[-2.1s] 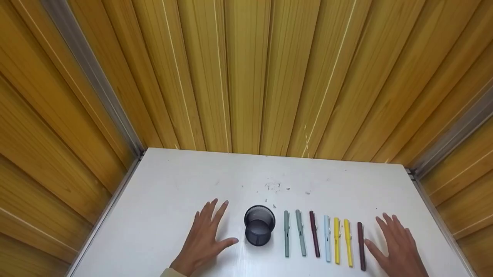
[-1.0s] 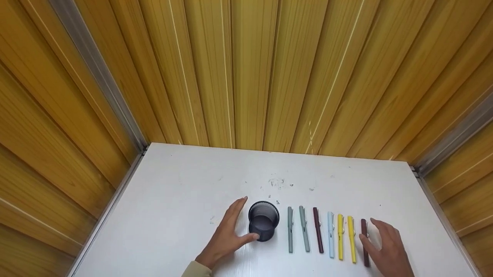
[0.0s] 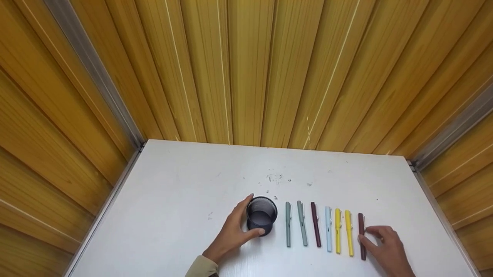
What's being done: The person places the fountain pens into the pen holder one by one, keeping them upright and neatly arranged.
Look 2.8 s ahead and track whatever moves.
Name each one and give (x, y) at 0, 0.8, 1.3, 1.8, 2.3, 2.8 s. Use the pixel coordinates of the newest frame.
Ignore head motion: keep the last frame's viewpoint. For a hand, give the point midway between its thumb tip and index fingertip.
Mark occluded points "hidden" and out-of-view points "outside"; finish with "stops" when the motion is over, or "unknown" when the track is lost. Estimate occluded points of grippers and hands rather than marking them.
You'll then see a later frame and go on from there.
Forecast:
dark red fountain pen: (362, 236) (363, 237) (366, 237) (357, 228) (338, 222) (325, 213)
right hand: (366, 234) (366, 234) (368, 234) (358, 223) (340, 217) (328, 211)

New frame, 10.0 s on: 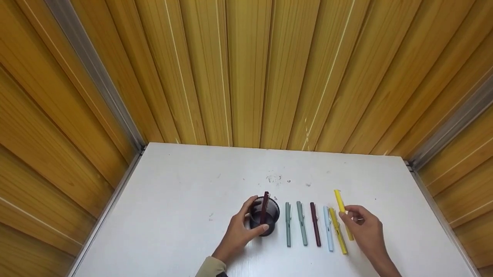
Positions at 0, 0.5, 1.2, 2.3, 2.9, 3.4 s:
yellow fountain pen: (344, 214) (335, 210) (309, 203) (271, 209) stops
right hand: (346, 212) (338, 208) (312, 204) (275, 211) (271, 213) (285, 208)

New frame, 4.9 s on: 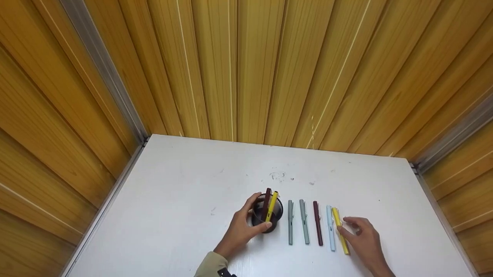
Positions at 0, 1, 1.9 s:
yellow fountain pen: (341, 231) (343, 228) (324, 210)
right hand: (344, 225) (345, 224) (325, 204)

